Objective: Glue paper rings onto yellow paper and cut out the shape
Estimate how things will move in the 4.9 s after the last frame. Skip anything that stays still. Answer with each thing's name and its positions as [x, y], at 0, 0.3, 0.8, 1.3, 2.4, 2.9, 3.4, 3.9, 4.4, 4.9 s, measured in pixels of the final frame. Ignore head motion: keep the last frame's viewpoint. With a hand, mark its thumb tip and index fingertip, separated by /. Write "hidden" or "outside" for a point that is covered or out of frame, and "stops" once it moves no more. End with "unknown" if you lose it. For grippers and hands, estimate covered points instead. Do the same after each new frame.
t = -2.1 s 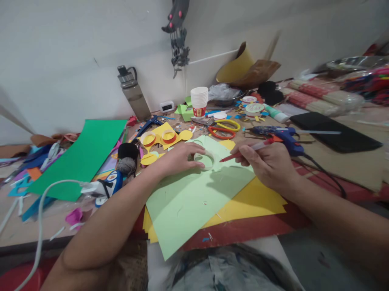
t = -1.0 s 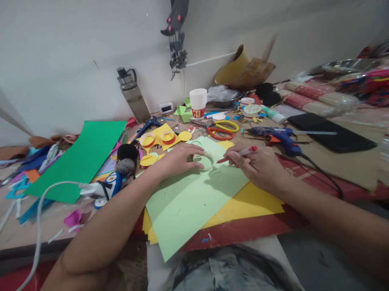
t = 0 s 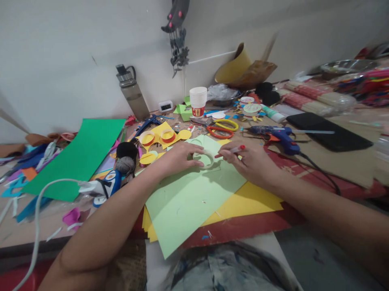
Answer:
red pen: [230, 152] [232, 155] [229, 162] [223, 166] [231, 164] [243, 150] [234, 170] [246, 135] [250, 138] [212, 195]
light green paper ring: [203, 158] [203, 159] [201, 160] [200, 160] [200, 158] [205, 156] [205, 156] [205, 156] [210, 155] [200, 153]
light green paper sheet: [191, 193] [191, 193] [191, 193] [191, 193] [191, 193] [191, 193] [193, 193] [199, 206] [198, 207] [195, 203]
stack of yellow paper sheets: [244, 200] [244, 200] [244, 200] [244, 200] [244, 200] [244, 200] [244, 200] [256, 201] [257, 196] [257, 196]
left hand: [204, 165]/[211, 154] [204, 165]/[211, 155] [204, 165]/[210, 156] [204, 165]/[209, 155] [205, 164]/[209, 151] [191, 154]/[200, 141] [195, 159]/[196, 145] [203, 156]/[211, 148] [203, 162]/[204, 163] [195, 158]/[196, 159]
right hand: [222, 150]/[219, 159] [223, 152]/[220, 161] [221, 159]/[217, 168] [213, 166]/[210, 171] [222, 163]/[216, 168] [232, 150]/[222, 146] [227, 173]/[215, 167] [239, 132]/[227, 146] [243, 139]/[232, 141] [211, 199]/[193, 193]

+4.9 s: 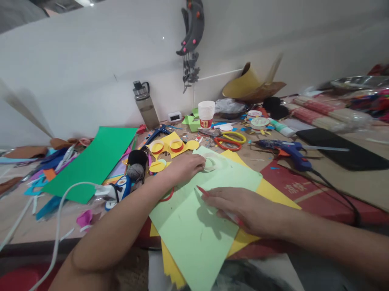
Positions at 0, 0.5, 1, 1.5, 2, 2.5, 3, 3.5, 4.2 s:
red pen: [221, 207] [260, 148] [233, 146] [231, 147] [231, 146] [233, 146] [232, 146] [234, 146] [236, 146]
light green paper ring: [209, 164] [201, 162] [214, 157] [215, 156] stops
left hand: [203, 168]/[204, 169] [202, 161]/[203, 163] [205, 163]/[207, 163] [207, 162]/[207, 153] [209, 164]/[208, 153] [206, 161]/[206, 161] [209, 163]/[207, 163] [210, 163]/[207, 160] [205, 160]/[205, 162]
right hand: [219, 211]/[201, 203] [247, 148]/[229, 151] [226, 144]/[218, 146] [224, 145]/[216, 146] [224, 144]/[218, 147] [226, 143]/[220, 145] stops

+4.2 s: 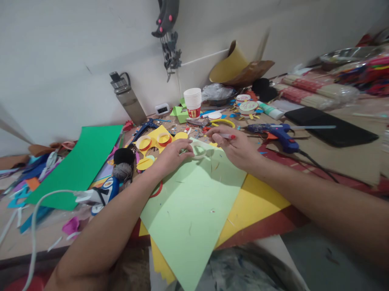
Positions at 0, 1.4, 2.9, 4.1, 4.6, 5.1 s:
red pen: [221, 136] [225, 138] [213, 150] [229, 134] [218, 136] [186, 138]
light green paper ring: [200, 149] [198, 151] [199, 152] [194, 144] [179, 143] [208, 183]
left hand: [192, 153]/[193, 155] [192, 154]/[193, 156] [194, 155]/[194, 158] [188, 148]/[187, 150] [181, 142]/[178, 145] [200, 187]/[199, 186]
right hand: [213, 134]/[207, 137] [216, 136]/[216, 154] [204, 151]/[211, 163] [222, 130]/[222, 146] [218, 135]/[214, 135] [220, 131]/[224, 121]

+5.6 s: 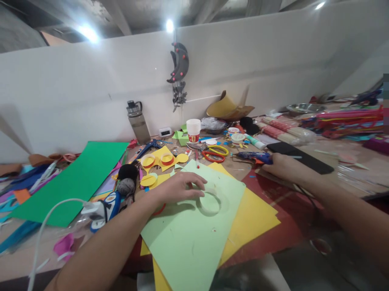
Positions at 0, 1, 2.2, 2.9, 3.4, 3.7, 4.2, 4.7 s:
blue hot glue gun: [258, 158] [213, 141] [206, 157] [206, 156] [208, 155] [209, 155] [211, 153] [213, 153]
left hand: [205, 195]/[206, 193] [188, 171]/[188, 168] [191, 183]/[187, 181] stops
right hand: [261, 165]/[267, 166] [211, 148]/[209, 144] [210, 164]/[214, 164] [209, 163]/[214, 164] [209, 162]/[214, 163] [210, 161]/[214, 162] [213, 159]/[218, 161] [215, 159]/[220, 161]

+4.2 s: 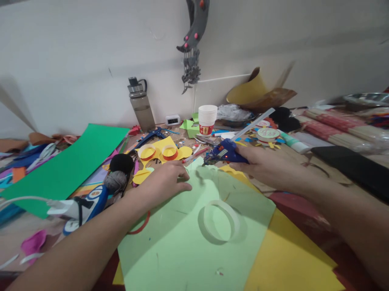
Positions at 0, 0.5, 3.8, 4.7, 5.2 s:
blue hot glue gun: [226, 152] [229, 152] [231, 162] [223, 162] [219, 160]
right hand: [227, 160]/[234, 163] [231, 160]/[237, 163] [235, 169]/[248, 172] [228, 169]/[238, 175] [225, 168]/[235, 174]

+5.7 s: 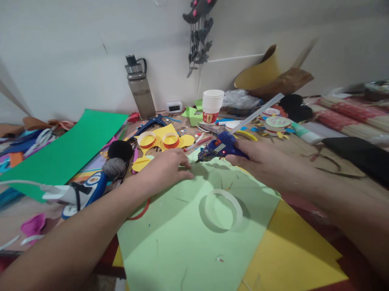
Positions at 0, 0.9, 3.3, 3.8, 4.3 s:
blue hot glue gun: [222, 145] [224, 141] hidden [232, 152] [225, 151]

